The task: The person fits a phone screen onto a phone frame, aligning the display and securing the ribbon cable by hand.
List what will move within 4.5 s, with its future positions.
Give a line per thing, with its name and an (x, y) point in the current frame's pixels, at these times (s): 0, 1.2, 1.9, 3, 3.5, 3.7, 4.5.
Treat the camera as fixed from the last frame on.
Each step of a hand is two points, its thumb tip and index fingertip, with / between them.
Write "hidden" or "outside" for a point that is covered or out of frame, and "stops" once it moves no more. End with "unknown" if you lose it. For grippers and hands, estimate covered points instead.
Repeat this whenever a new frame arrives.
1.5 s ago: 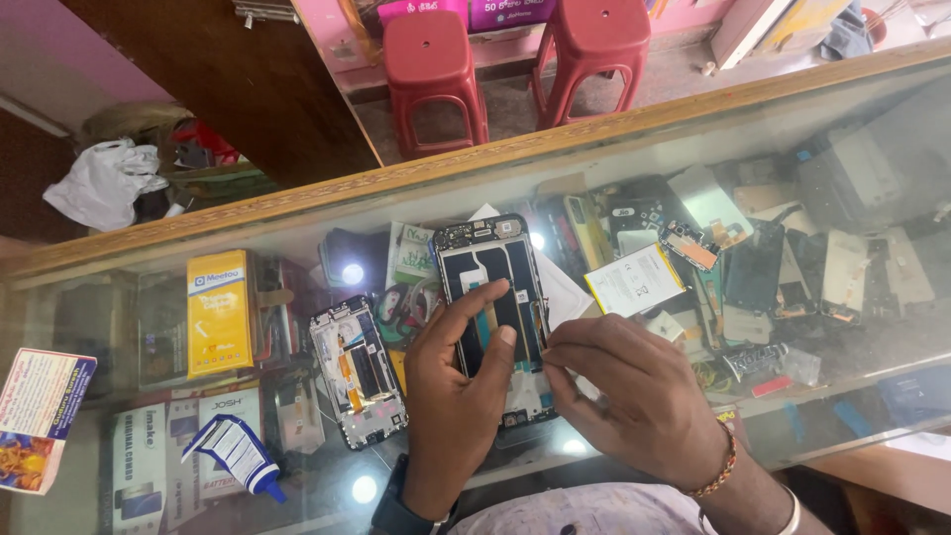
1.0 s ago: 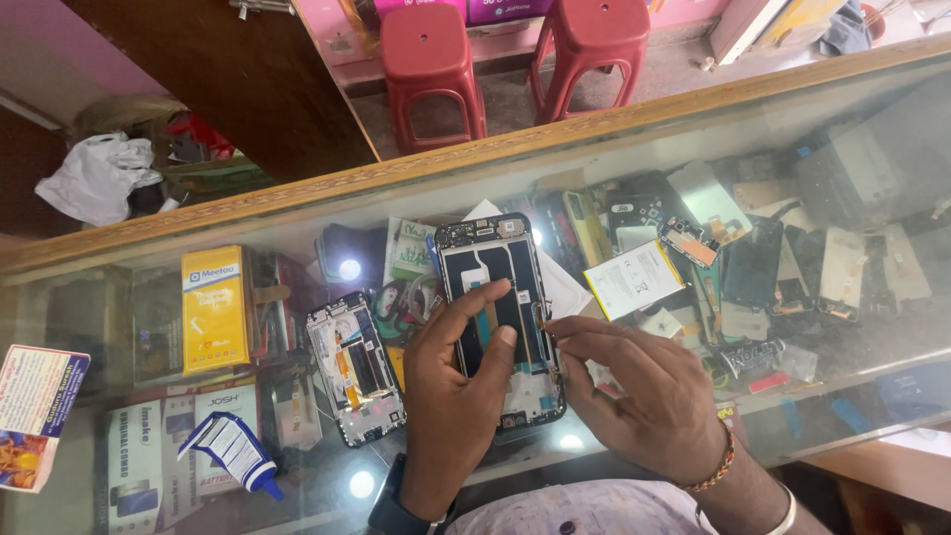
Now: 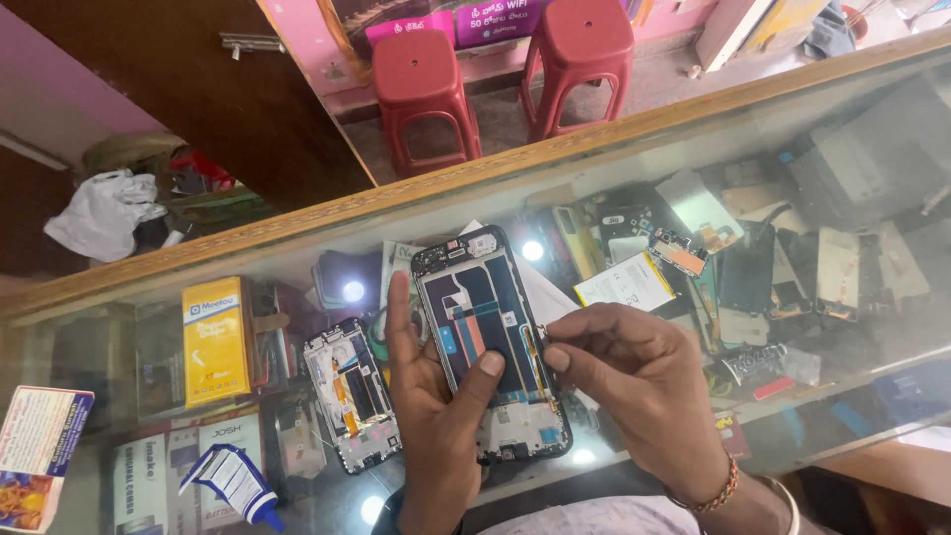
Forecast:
black phone display frame with blue strips: (489, 342) (482, 358) stops
left hand: (495, 352)/(402, 275) (492, 352)/(462, 314) (491, 351)/(454, 317) (490, 351)/(471, 309) (493, 343)/(462, 305) stops
right hand: (560, 357)/(552, 335) (548, 352)/(540, 336) (547, 354)/(545, 328) (547, 341)/(535, 336) (543, 349)/(537, 348) stops

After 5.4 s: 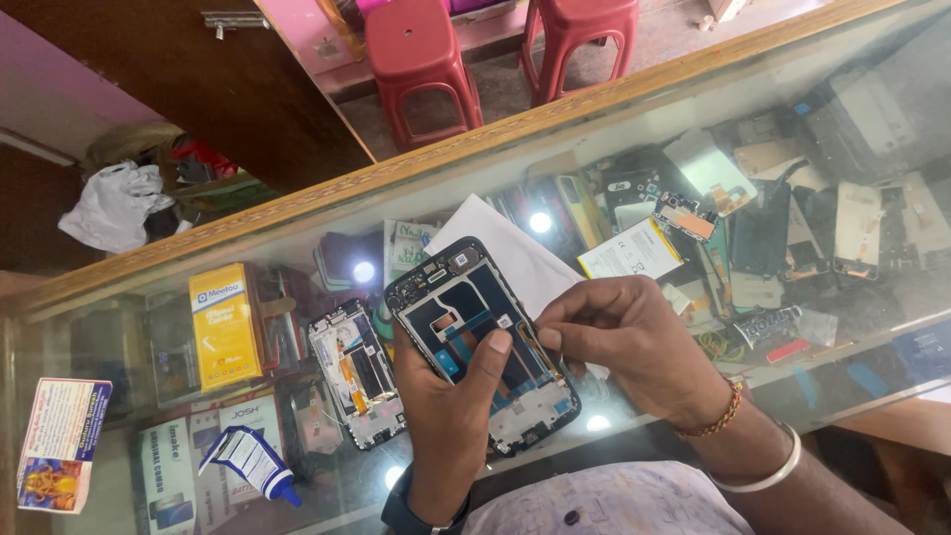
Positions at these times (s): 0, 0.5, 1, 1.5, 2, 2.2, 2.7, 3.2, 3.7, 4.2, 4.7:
black phone display frame with blue strips: (483, 348) (480, 349) (481, 349) (480, 349) (474, 347) (458, 342) (511, 326) (517, 269) (532, 273) (529, 279) (530, 281)
left hand: (498, 334)/(460, 295) (498, 336)/(456, 295) (498, 341)/(463, 308) (502, 350)/(463, 318) (478, 337)/(460, 297) (460, 331)/(440, 298) (427, 330)/(391, 260) (510, 286)/(494, 254) (516, 298)/(507, 271) (514, 293)/(500, 276) (512, 296)/(501, 277)
right hand: (551, 339)/(541, 329) (549, 336)/(542, 330) (554, 336)/(546, 333) (547, 340)/(543, 336) (549, 337)/(532, 332) (542, 367)/(527, 332) (573, 323)/(575, 312) (576, 273)/(576, 250) (587, 280)/(587, 249) (585, 282)/(581, 252) (584, 282)/(580, 254)

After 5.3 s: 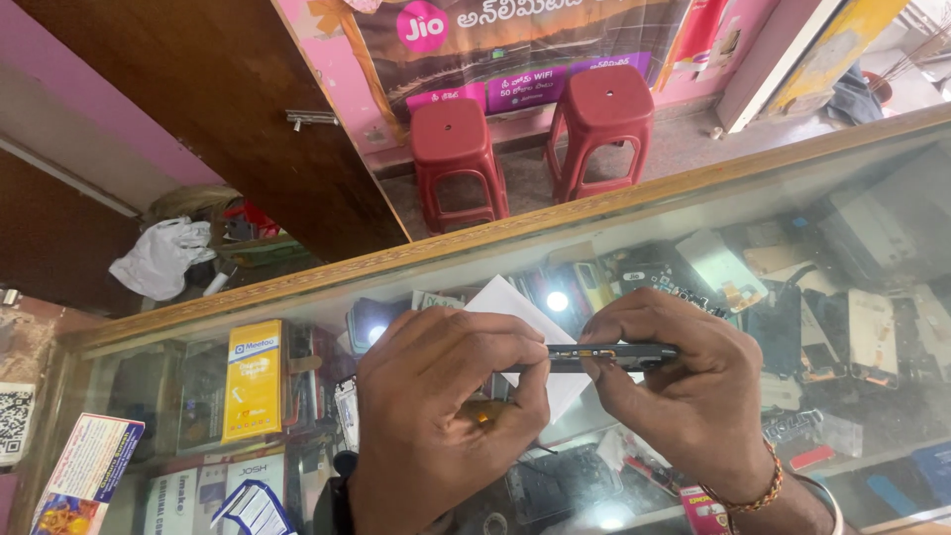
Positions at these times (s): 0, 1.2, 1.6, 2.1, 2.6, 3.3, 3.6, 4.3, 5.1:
black phone display frame with blue strips: (551, 358) (542, 366) (542, 369) (547, 368) (533, 401) (540, 422) (539, 422) (534, 412) (563, 452)
left hand: (540, 363)/(529, 352) (537, 381)/(528, 364) (538, 387)/(533, 342) (524, 390)/(530, 322) (498, 379)/(492, 310) (514, 403)/(510, 319) (513, 402)/(507, 321) (533, 412)/(519, 357) (531, 427)/(551, 390)
right hand: (598, 365)/(594, 341) (595, 377)/(585, 344) (593, 375)/(587, 349) (608, 378)/(601, 348) (598, 371)/(588, 310) (594, 377)/(579, 359) (595, 381)/(582, 359) (584, 378)/(573, 369) (590, 382)/(573, 376)

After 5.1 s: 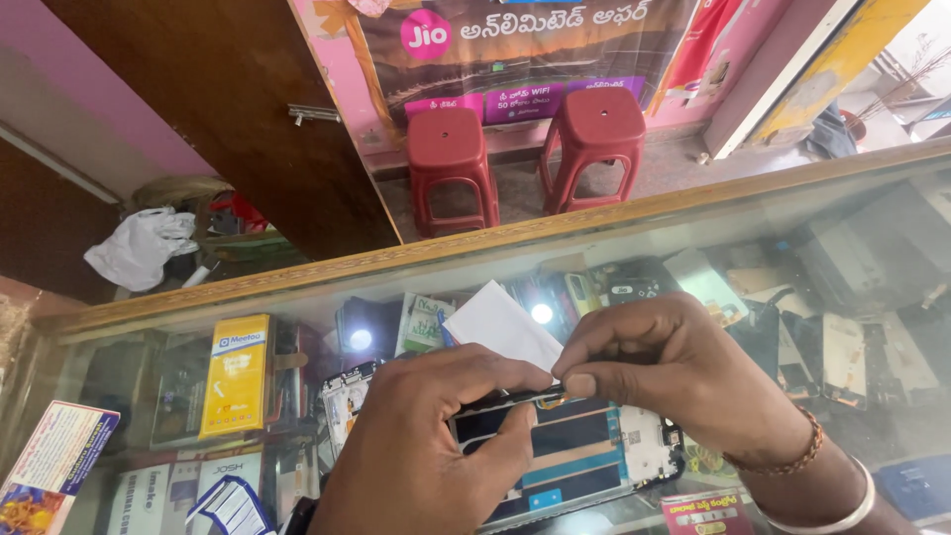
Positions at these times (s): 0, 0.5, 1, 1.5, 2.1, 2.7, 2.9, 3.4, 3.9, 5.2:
black phone display frame with blue strips: (553, 450) (554, 431) (551, 437) (558, 444) (550, 462) (549, 462) (550, 464) (576, 477) stops
left hand: (524, 424)/(543, 390) (512, 391)/(524, 372) (509, 393)/(519, 378) (523, 394)/(534, 376) (524, 416)/(535, 396) (531, 408)/(547, 391) (535, 410)/(547, 394) (545, 453)/(560, 414) (543, 456)/(549, 420) (532, 459)/(539, 432)
right hand: (580, 384)/(564, 378) (634, 364)/(634, 329) (611, 388)/(602, 359) (604, 390)/(611, 379) (608, 410)/(599, 382) (576, 440)/(567, 406) (575, 439)/(567, 411) (614, 419)/(607, 404) (612, 419)/(605, 404) (632, 434)/(610, 414)

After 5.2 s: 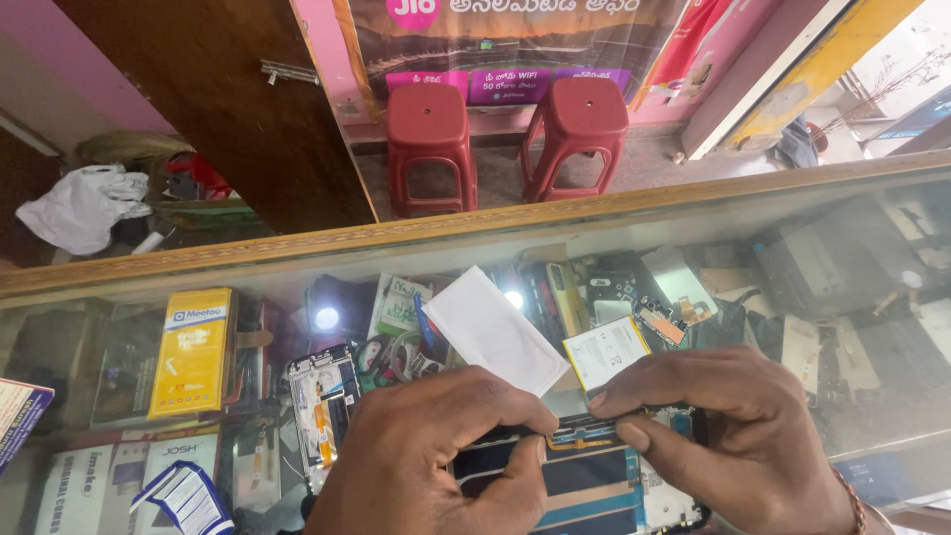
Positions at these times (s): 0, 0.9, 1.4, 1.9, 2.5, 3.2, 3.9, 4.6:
black phone display frame with blue strips: (574, 479) (567, 473) (564, 459) (557, 456) (554, 438) stops
left hand: (532, 458)/(540, 430) (535, 460)/(543, 428) (550, 456)/(550, 427) (541, 456)/(545, 425) (540, 454)/(543, 413) (540, 450)/(537, 418) (532, 443)/(533, 409) (535, 390)/(558, 408)
right hand: (630, 434)/(609, 412) (613, 414)/(606, 400) (612, 413)/(595, 398) (597, 410)/(590, 398) (594, 408)/(586, 396) (598, 409)/(585, 394) (615, 413)/(590, 356) (612, 403)/(600, 359)

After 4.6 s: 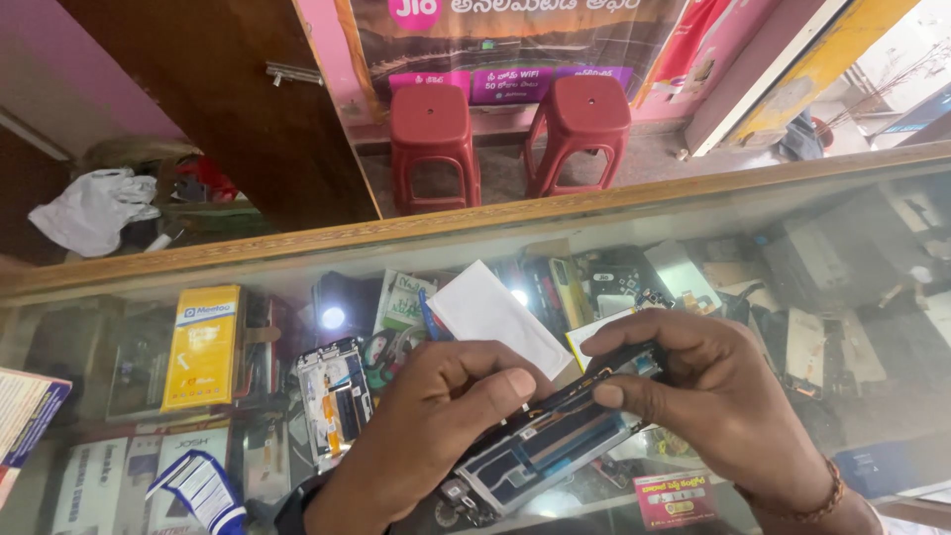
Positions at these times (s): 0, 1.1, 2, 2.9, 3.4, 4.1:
black phone display frame with blue strips: (550, 434) (575, 504) (550, 463) (543, 512) (540, 513) (553, 491)
left hand: (527, 382)/(551, 399) (529, 456)/(540, 466) (518, 475)/(522, 404) (524, 503)/(536, 447) (522, 501)/(533, 449) (514, 502)/(536, 442)
right hand: (605, 394)/(593, 351) (569, 436)/(554, 415) (557, 446)/(553, 409) (543, 465)/(553, 439) (544, 466)/(560, 444) (587, 436)/(583, 408)

